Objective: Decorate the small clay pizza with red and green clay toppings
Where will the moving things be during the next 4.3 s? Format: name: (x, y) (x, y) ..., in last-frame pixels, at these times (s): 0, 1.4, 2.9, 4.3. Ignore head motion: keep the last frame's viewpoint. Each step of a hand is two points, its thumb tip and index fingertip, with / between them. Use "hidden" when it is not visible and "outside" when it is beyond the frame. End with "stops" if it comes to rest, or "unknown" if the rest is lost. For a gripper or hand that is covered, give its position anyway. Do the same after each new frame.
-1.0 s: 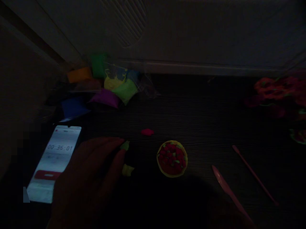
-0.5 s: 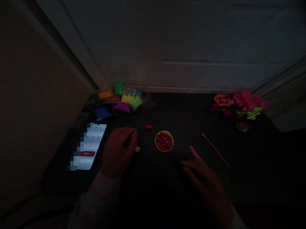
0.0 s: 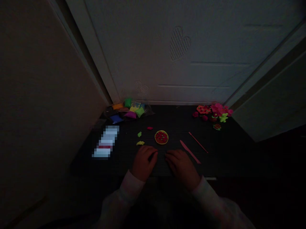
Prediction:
pink plastic clay knife: (190, 151) (190, 151) (172, 157) (181, 150)
left hand: (157, 153)/(159, 152) (156, 153)/(159, 152) (166, 156)/(168, 156) (153, 128)/(151, 125)
right hand: (167, 160)/(163, 157) (170, 160)/(167, 152) (175, 162)/(171, 161) (183, 152)/(180, 150)

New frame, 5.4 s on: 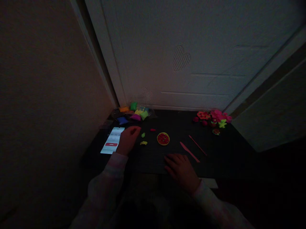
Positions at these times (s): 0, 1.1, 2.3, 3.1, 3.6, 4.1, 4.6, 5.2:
left hand: (140, 128)/(141, 129) (152, 147)/(155, 148) stops
right hand: (167, 165)/(164, 158) (165, 172)/(162, 159) (166, 171)/(164, 158) stops

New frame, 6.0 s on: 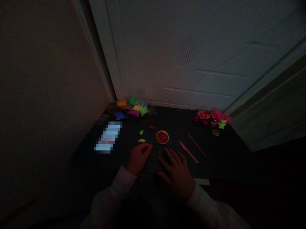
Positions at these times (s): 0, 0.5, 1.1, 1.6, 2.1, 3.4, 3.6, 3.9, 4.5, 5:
right hand: (161, 169)/(159, 155) (167, 163)/(165, 151) (166, 157)/(160, 152) (166, 156)/(162, 154) (167, 169)/(163, 156) (167, 168)/(164, 154) (168, 166)/(165, 153) (166, 167)/(164, 153) (165, 168)/(162, 154) (166, 165)/(165, 151)

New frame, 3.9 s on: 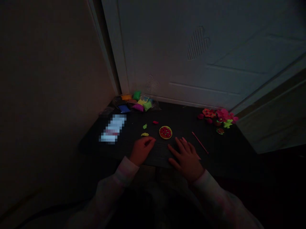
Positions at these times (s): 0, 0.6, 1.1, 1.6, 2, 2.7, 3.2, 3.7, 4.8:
pink plastic clay knife: (191, 148) (191, 148) (191, 148) (191, 148) (189, 146) (178, 147) (172, 147) (171, 148) (179, 144)
left hand: (155, 140)/(156, 141) (154, 140)/(157, 142) (154, 140)/(157, 141) (154, 140)/(156, 141) (163, 147)/(166, 145) (169, 150)/(168, 149) (164, 148)/(167, 147) (165, 152)/(168, 149) (161, 144)/(162, 139)
right hand: (168, 161)/(166, 147) (167, 162)/(164, 149) (168, 159)/(167, 146) (174, 155)/(172, 145) (190, 147)/(190, 146) (182, 149)/(179, 150) (177, 151)/(171, 148) (176, 153)/(169, 149) (182, 148)/(177, 144)

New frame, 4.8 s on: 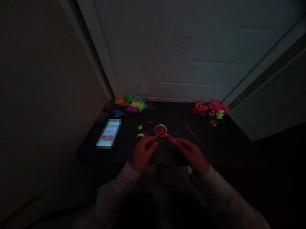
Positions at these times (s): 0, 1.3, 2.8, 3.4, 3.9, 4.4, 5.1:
pink plastic clay knife: (173, 140) (168, 147) (166, 146) (170, 152) (170, 153) (169, 154) (167, 154)
left hand: (156, 142)/(157, 137) (159, 145)/(164, 143) (167, 150)/(156, 136) (172, 156)/(167, 144) (168, 156)/(167, 144) (166, 156)/(167, 147) (168, 158)/(164, 149)
right hand: (177, 144)/(171, 140) (175, 153)/(167, 147) (174, 156)/(168, 148) (181, 165)/(173, 154) (182, 165)/(173, 154) (182, 166)/(172, 155) (179, 164)/(170, 155)

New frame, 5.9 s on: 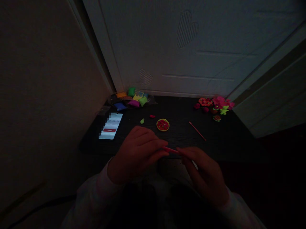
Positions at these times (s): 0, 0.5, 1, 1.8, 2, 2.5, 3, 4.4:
pink plastic clay knife: (172, 150) (172, 148) (171, 148) (179, 136) (183, 132) stops
left hand: (167, 153)/(167, 145) (163, 151)/(166, 142) (162, 148)/(166, 140) (164, 144)/(164, 140) (164, 141)/(166, 138) (163, 139)/(165, 138) (163, 140)/(164, 137) (147, 123)/(148, 122)
right hand: (185, 161)/(175, 151) (187, 161)/(177, 151) (184, 160)/(174, 149) (186, 142)/(180, 136) (189, 137)/(184, 133) stops

